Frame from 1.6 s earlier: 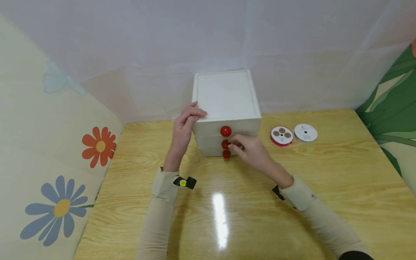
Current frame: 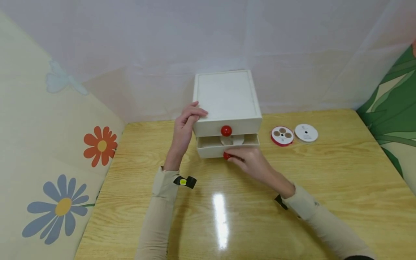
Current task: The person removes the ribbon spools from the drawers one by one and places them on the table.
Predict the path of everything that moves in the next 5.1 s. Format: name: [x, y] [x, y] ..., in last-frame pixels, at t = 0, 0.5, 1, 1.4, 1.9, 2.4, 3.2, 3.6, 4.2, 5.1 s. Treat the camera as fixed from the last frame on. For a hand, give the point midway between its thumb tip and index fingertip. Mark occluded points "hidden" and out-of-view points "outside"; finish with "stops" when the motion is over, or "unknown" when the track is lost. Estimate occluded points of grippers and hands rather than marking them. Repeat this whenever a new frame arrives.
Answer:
white drawer with red knob: [226, 147] [226, 152] [227, 156] [227, 158] stops
white spool of pink ribbon: [232, 139] [232, 139] [232, 139] [232, 139] [232, 139] [232, 139] [233, 165] [232, 165] [227, 159] [230, 155]
right hand: [219, 156] [220, 165] [220, 173] [221, 179] [222, 185] [222, 190] [233, 163] [229, 168] [223, 165] [227, 159]

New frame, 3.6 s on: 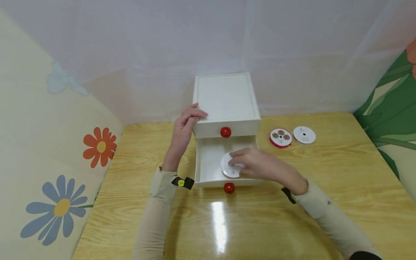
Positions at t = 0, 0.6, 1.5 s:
white spool of pink ribbon: [231, 165] [226, 160] [230, 155]
right hand: [228, 169] [222, 166] [226, 160]

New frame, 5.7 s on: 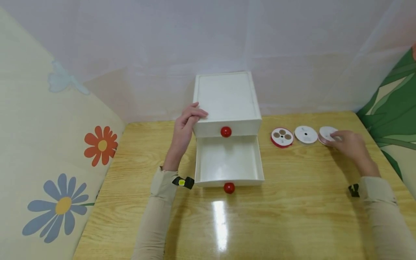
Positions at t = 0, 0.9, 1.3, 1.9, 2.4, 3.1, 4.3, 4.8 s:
right hand: [323, 138] [305, 128] [277, 144] [250, 172] [233, 190] [220, 195] [218, 186] [220, 178]

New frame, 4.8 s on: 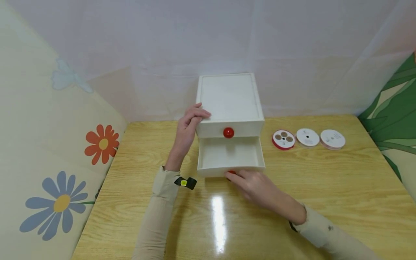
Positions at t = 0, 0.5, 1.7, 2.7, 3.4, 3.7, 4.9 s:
white drawer with red knob: [231, 158] [230, 154] [225, 145] [228, 144] stops
white drawer with red knob: hidden hidden [223, 154] [223, 154] [224, 153] [226, 156] [229, 168]
right hand: [222, 179] [221, 171] [219, 151] [219, 161] [217, 159] [216, 165] [219, 189]

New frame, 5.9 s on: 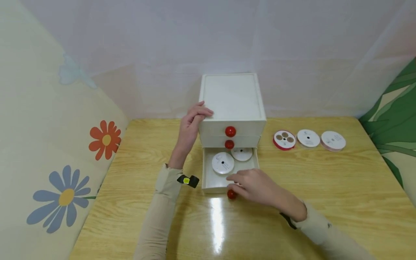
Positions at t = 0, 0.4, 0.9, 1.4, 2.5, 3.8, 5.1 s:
white spool of pale yellow ribbon: [223, 163] [223, 163] [223, 163] [220, 163] [219, 164] [262, 155] [289, 156]
right hand: [221, 185] [221, 167] [216, 165] [212, 168] [211, 169] [254, 160] [280, 157]

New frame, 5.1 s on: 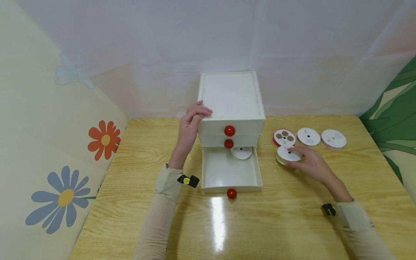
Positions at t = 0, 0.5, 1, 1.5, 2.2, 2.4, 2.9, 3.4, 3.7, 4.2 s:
white spool of cream ribbon: [242, 152] [242, 152] [242, 152] [242, 152] [242, 152] [233, 162] [228, 172] [228, 170] [227, 170] [225, 167]
right hand: [279, 156] [279, 158] [282, 159] [265, 158] [227, 166] [224, 168] [224, 178] [225, 177] [222, 175] [219, 170]

